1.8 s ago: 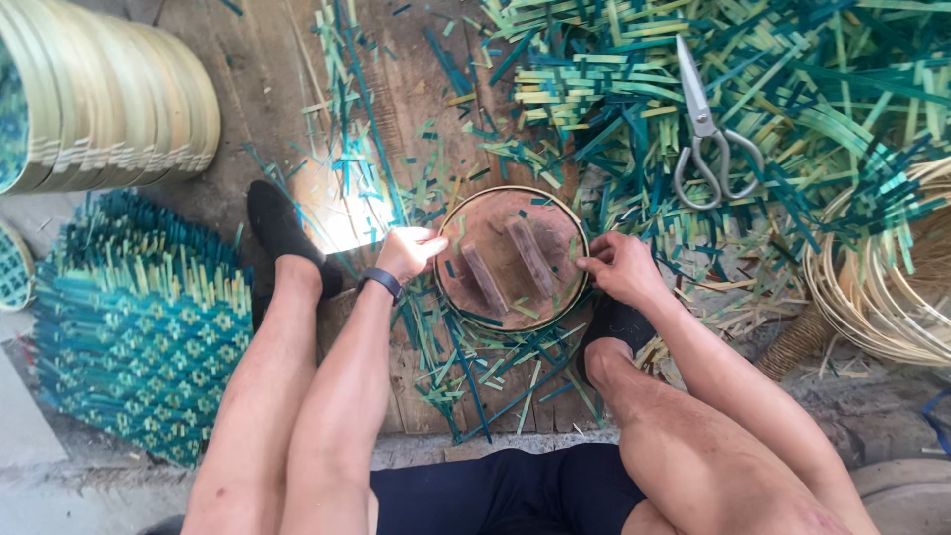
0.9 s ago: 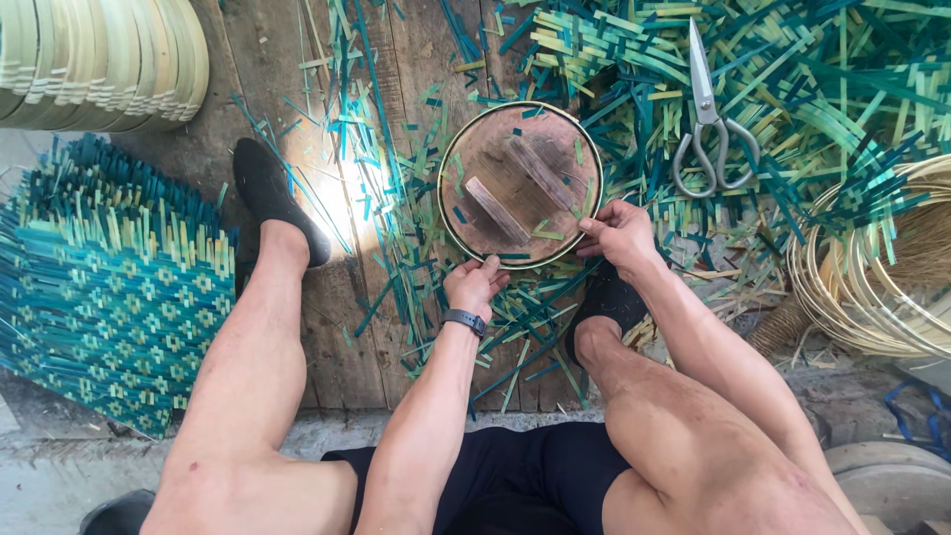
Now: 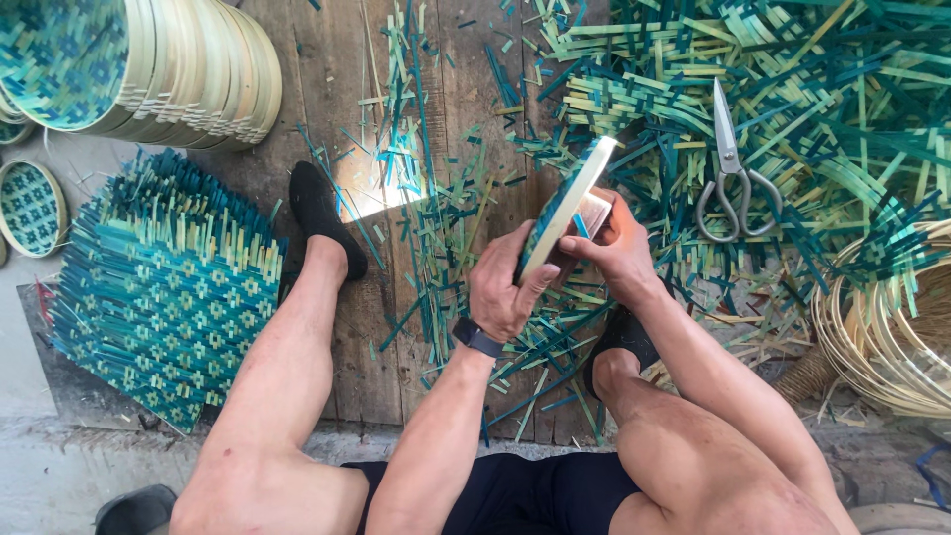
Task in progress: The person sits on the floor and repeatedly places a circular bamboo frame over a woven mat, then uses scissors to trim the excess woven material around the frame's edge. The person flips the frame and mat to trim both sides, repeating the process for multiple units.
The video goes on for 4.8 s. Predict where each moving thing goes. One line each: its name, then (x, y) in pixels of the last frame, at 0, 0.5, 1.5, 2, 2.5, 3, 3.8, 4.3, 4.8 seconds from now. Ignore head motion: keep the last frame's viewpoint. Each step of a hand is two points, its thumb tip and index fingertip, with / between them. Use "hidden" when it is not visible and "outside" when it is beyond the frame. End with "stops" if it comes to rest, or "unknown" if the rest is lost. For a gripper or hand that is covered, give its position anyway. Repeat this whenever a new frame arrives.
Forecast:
round wooden mold with two handles: (580, 217) (676, 212) (491, 227) (465, 240) (465, 240) (465, 240) hidden hidden hidden
round woven tray with bamboo rim: (562, 213) (503, 239) hidden hidden hidden hidden hidden hidden outside
teal patterned woven mat: (166, 309) (166, 309) (166, 309) (146, 306) (146, 310) (216, 288) (532, 192) (519, 189) (540, 207)
left hand: (550, 267)/(523, 220) (448, 274)/(450, 280) (429, 225)/(428, 202) (277, 331)/(233, 310) (203, 332)/(203, 339) (284, 378)/(264, 365) (460, 219)/(441, 227) (423, 223)/(426, 213) (411, 182)/(373, 160)
right hand: (567, 243)/(583, 192) (723, 260)/(683, 219) (595, 232)/(581, 241) (597, 244)/(590, 249) (593, 240)/(587, 245) (633, 220)/(607, 229) (606, 197)/(613, 176) (908, 293)/outside outside

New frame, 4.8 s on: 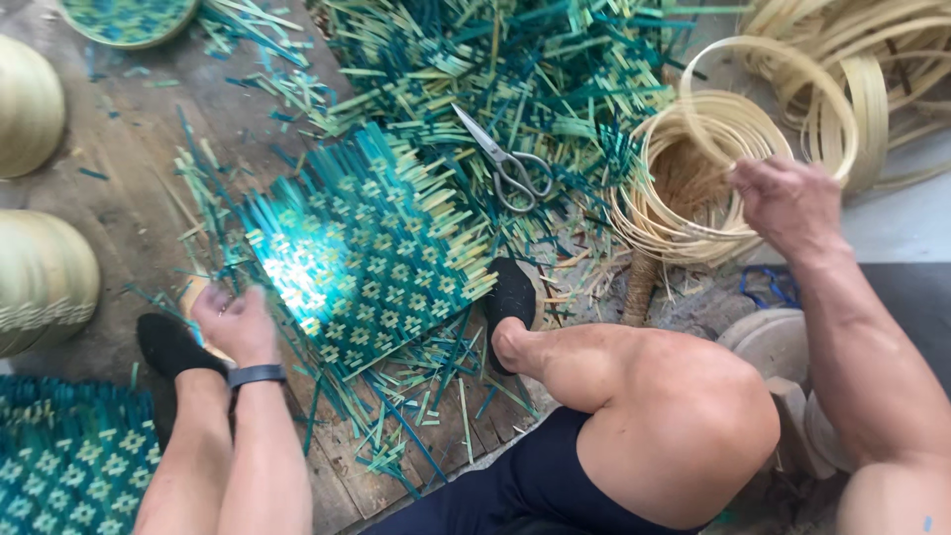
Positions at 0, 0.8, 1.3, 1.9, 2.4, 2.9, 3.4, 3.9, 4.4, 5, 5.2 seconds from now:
thin bamboo hoop: (768, 114) (448, 418) (476, 424) (378, 314) (368, 272) (382, 270) (384, 271) (371, 249) (388, 256) stops
left hand: (254, 279)/(207, 274) (265, 306)/(350, 373) (266, 305)/(342, 364) (245, 278)/(278, 293) (220, 261)/(246, 290) (250, 277)/(273, 308) (260, 278)/(274, 308) (261, 280)/(290, 281) (326, 294)/(318, 286) (337, 288)/(323, 286) (332, 289)/(320, 288)
right hand: (730, 176)/(737, 169) (399, 342)/(346, 352) (360, 350)/(318, 367) (355, 177)/(353, 178) (446, 169)/(422, 151) (451, 165)/(441, 196) (450, 174)/(463, 213) (451, 188)/(448, 202) (445, 222)/(439, 200) (448, 223)/(450, 208) (453, 225)/(455, 210)

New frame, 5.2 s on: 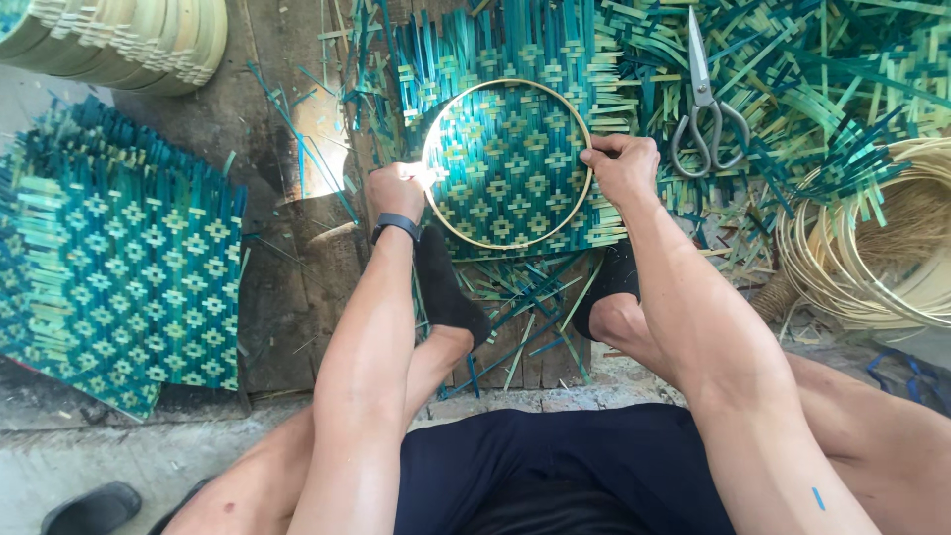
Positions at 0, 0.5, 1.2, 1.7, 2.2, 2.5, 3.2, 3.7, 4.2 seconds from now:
teal patterned woven mat: (508, 146) (508, 146) (508, 138) (506, 136) (500, 147) (504, 158) (496, 170) (493, 163) (497, 181)
thin bamboo hoop: (507, 163) (510, 169) (510, 158) (506, 153) (503, 163) (506, 171) (501, 181) (500, 173) (504, 185)
left hand: (430, 169)/(418, 163) (422, 168)/(419, 164) (481, 94)/(488, 87) (486, 80)/(484, 81) (476, 88)/(479, 92) (483, 86)/(477, 92) (475, 99)/(482, 107) (439, 150)/(431, 144) (430, 165)/(428, 193)
right hand: (586, 153)/(596, 137) (587, 160)/(593, 146) (472, 241)/(460, 201) (514, 96)/(517, 69) (534, 102)/(557, 97) (542, 89)/(554, 115) (508, 80)/(519, 111) (440, 109)/(472, 104) (435, 117)/(483, 125)

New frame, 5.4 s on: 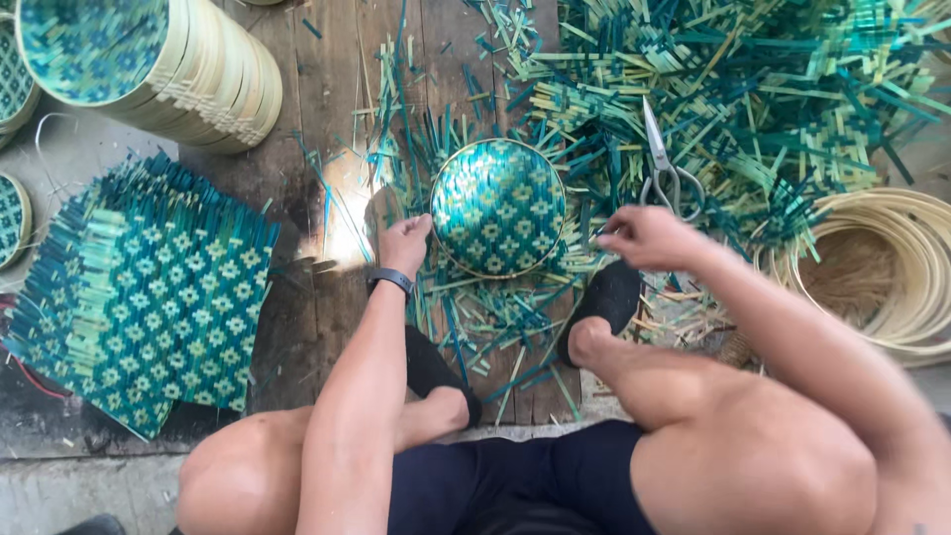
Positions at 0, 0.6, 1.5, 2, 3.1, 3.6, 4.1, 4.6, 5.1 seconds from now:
round wooden mold with two handles: hidden (504, 180) (517, 166) (505, 206) (496, 202) (500, 202) (501, 206) (504, 209) (507, 211)
teal patterned woven mat: (498, 208) (502, 191) (518, 162) (505, 206) (496, 205) (500, 205) (498, 208) stops
thin bamboo hoop: (498, 208) (506, 191) (519, 169) (505, 206) (498, 202) (500, 202) (502, 206) (506, 209) (508, 211)
large metal scissors: (663, 163) (663, 163) (663, 163) (663, 163) (601, 201) (576, 186) (579, 187) (608, 201) (584, 196)
left hand: (425, 218)/(417, 222) (391, 179)/(409, 189) (363, 189)/(354, 184) (517, 196)/(462, 219) (523, 219)/(472, 169) (522, 228)/(478, 170) (511, 241)/(496, 169) (510, 246)/(510, 171) (504, 250)/(517, 178)
right hand: (601, 244)/(612, 233) (626, 160)/(585, 171) (503, 219)/(525, 147) (575, 171)/(580, 159) (578, 227)/(594, 241) (592, 200)/(609, 184) (593, 197)/(613, 189) (608, 213)/(636, 193) (592, 211)/(618, 195)

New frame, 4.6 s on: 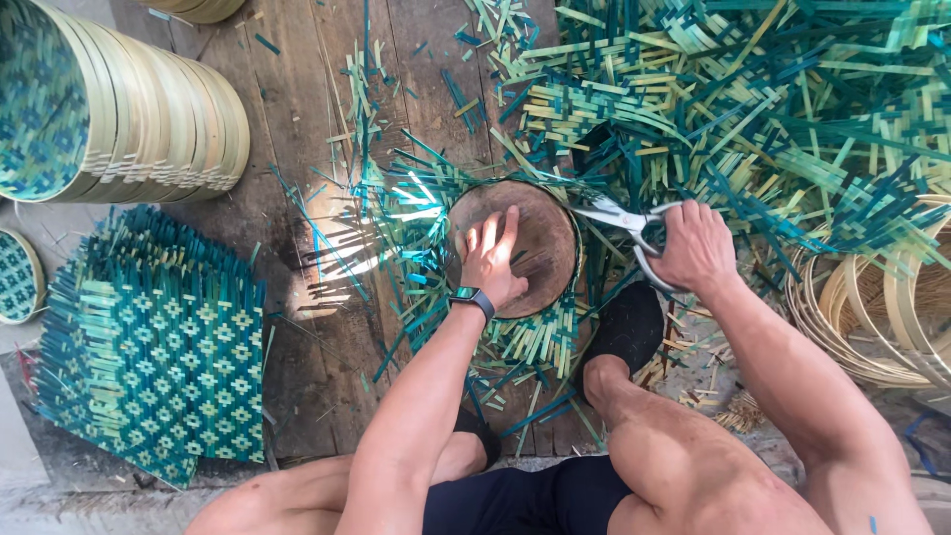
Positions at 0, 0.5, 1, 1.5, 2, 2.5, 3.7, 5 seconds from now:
large metal scissors: (633, 223) (605, 218) (589, 214) (592, 229) (605, 243) (592, 218) (571, 195) (622, 212)
left hand: (522, 286)/(513, 207) (516, 291)/(522, 213) (508, 301)/(534, 228) (507, 302)/(543, 238) (557, 282)/(478, 232) (537, 237)/(468, 237) (546, 274)/(505, 217) (518, 241)/(438, 231)
right hand: (633, 240)/(666, 213) (614, 238)/(644, 217) (599, 236)/(630, 210) (597, 253)/(622, 225) (605, 267)/(638, 257) (614, 231)/(632, 220) (604, 213)/(615, 190) (635, 238)/(662, 205)

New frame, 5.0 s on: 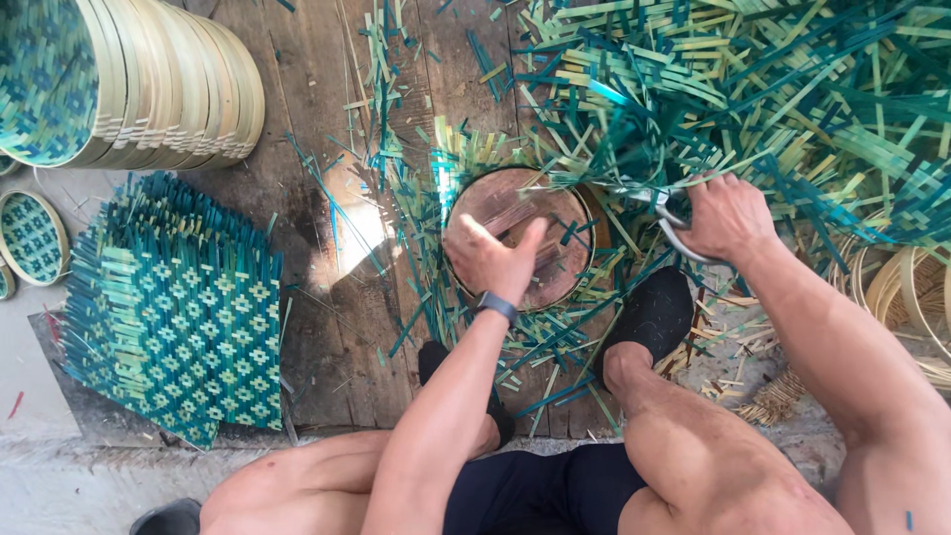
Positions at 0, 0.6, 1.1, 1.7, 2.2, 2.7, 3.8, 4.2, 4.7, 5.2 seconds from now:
round wooden mold with two handles: (519, 238) (523, 238) (533, 241) (535, 238) (533, 239) (538, 238) (539, 246) (539, 243) (546, 249) (544, 260)
thin bamboo hoop: (520, 238) (523, 238) (534, 241) (535, 238) (533, 239) (538, 238) (539, 246) (539, 243) (546, 249) (545, 261)
large metal scissors: (654, 198) (637, 190) (629, 194) (617, 190) (627, 190) (612, 174) (640, 191) (638, 194) (657, 167) (725, 153)
left hand: (541, 224)/(458, 210) (561, 274)/(557, 207) (551, 285)/(585, 231) (574, 247)/(522, 206) (570, 260)/(536, 204) (568, 271)/(553, 208) (564, 277)/(557, 219) (557, 286)/(562, 226) (547, 295)/(579, 253) (536, 202)/(526, 194)
right hand: (665, 225)/(696, 190) (659, 227)/(676, 186) (665, 201)/(671, 176) (656, 226)/(670, 178) (673, 193)/(676, 172) (637, 198)/(655, 179) (649, 207)/(675, 191) (654, 215)/(680, 205) (661, 193)/(690, 181) (606, 246)/(618, 241)

